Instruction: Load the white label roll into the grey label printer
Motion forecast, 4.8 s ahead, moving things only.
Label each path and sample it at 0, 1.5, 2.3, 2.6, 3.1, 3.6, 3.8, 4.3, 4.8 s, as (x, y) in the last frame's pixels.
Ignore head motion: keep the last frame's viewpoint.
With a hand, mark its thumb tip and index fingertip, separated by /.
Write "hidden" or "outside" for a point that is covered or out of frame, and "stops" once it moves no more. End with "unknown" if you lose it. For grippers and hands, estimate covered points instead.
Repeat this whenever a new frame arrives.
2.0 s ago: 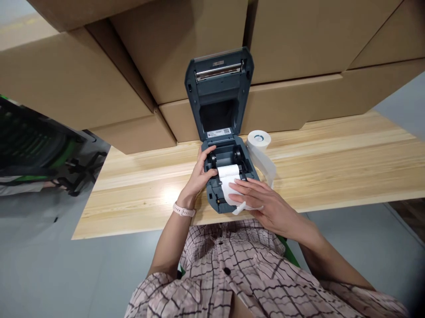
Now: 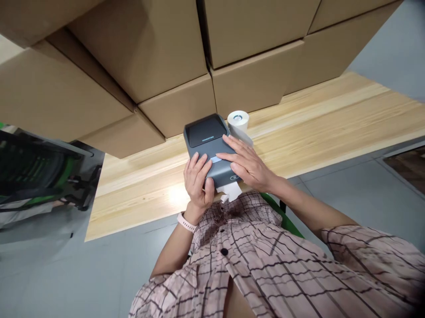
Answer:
grey label printer with hinged lid: (210, 152) (210, 139) (203, 127) stops
small narrow white paper roll: hidden (214, 155) (218, 152) (278, 126) (259, 138) stops
large white label roll: (238, 123) (238, 123) (238, 123) (238, 123) (238, 123) (224, 124) (211, 146) (211, 148) (207, 145)
left hand: (209, 184)/(212, 165) (199, 153)/(189, 141) (200, 156)/(181, 139) (199, 156)/(183, 141) (198, 156)/(185, 139) (199, 156)/(187, 139) (199, 156)/(187, 139) (199, 157)/(189, 140) (198, 156)/(190, 141)
right hand: (231, 164)/(214, 155) (208, 111)/(195, 53) (219, 155)/(204, 145) (277, 136)/(269, 122) (248, 132)/(235, 114) (227, 153)/(216, 139) (215, 157)/(212, 145) (210, 159)/(205, 146) (221, 187)/(210, 176)

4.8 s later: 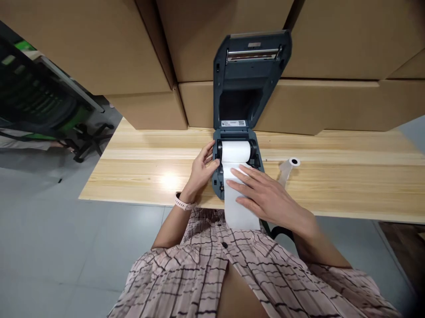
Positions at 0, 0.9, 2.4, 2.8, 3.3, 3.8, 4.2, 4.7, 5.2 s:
grey label printer with hinged lid: (237, 131) (237, 131) (239, 160) (241, 160) (241, 161) (242, 162) (242, 162) (246, 151) (239, 131)
left hand: (220, 158)/(216, 140) (251, 203)/(252, 178) (228, 176)/(215, 149) (218, 190)/(212, 170) (242, 218)/(230, 228) (197, 186)/(199, 187) (225, 202)/(212, 173) (215, 156)/(208, 128) (224, 159)/(216, 131)
right hand: (236, 199)/(227, 183) (266, 154)/(257, 153) (255, 182)/(269, 149) (256, 184)/(269, 150) (257, 182)/(267, 152) (241, 176)/(235, 179) (272, 195)/(270, 173) (274, 151)/(292, 102) (259, 87)/(285, 24)

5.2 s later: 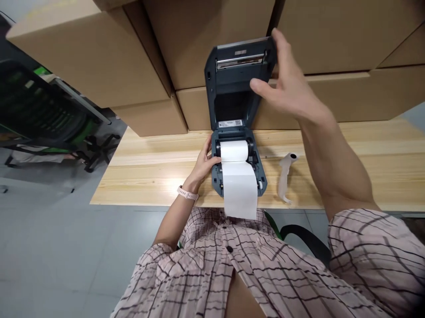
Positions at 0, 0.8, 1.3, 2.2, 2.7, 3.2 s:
small narrow white paper roll: (290, 159) (290, 159) hidden hidden (237, 164) (235, 163)
large white label roll: (234, 151) (253, 140) (268, 133) stops
right hand: (247, 88)/(264, 31) (257, 162)/(229, 115) (261, 141)/(261, 115) unknown

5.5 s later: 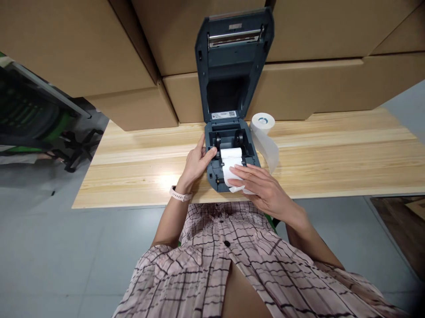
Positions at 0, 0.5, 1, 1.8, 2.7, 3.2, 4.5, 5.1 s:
grey label printer with hinged lid: (227, 122) (227, 122) (226, 121) (229, 151) (227, 121) stops
right hand: (244, 188)/(226, 182) (265, 204)/(247, 193) outside/(242, 24) (250, 170)/(257, 139) (249, 170)/(243, 153) (243, 177)/(235, 159) (224, 146)/(216, 146) (228, 155)/(215, 153)

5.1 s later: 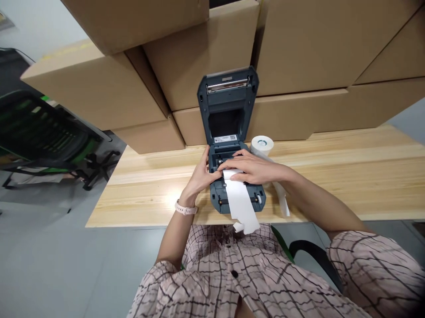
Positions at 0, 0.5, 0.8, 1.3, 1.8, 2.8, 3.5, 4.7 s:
small narrow white paper roll: (232, 174) (266, 163) (299, 162) (291, 168) stops
large white label roll: (261, 148) (261, 148) (261, 148) (262, 148) (251, 153) (228, 165) stops
left hand: (222, 172)/(210, 143) (217, 173)/(208, 142) (216, 173)/(205, 145) (216, 172)/(207, 144) (215, 173)/(207, 144) (216, 174)/(210, 144) (216, 172)/(211, 145) (229, 222)/(237, 209)
right hand: (230, 177)/(218, 174) (272, 170)/(254, 153) (297, 169)/(294, 148) (271, 157)/(260, 138) unknown

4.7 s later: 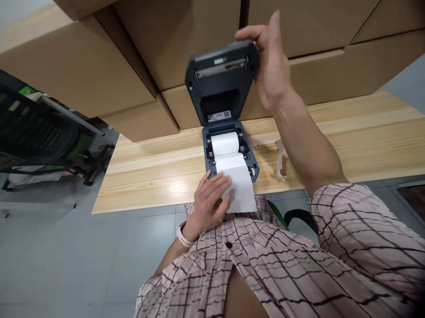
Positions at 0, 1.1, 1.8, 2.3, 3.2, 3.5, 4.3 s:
grey label printer with hinged lid: hidden (229, 150) (228, 149) (228, 149) (223, 123) stops
left hand: (226, 194)/(232, 180) (210, 183)/(205, 172) (225, 198)/(223, 208) (212, 183)/(201, 162) (210, 145)/(200, 126) (213, 151)/(203, 130) (210, 153)/(205, 133)

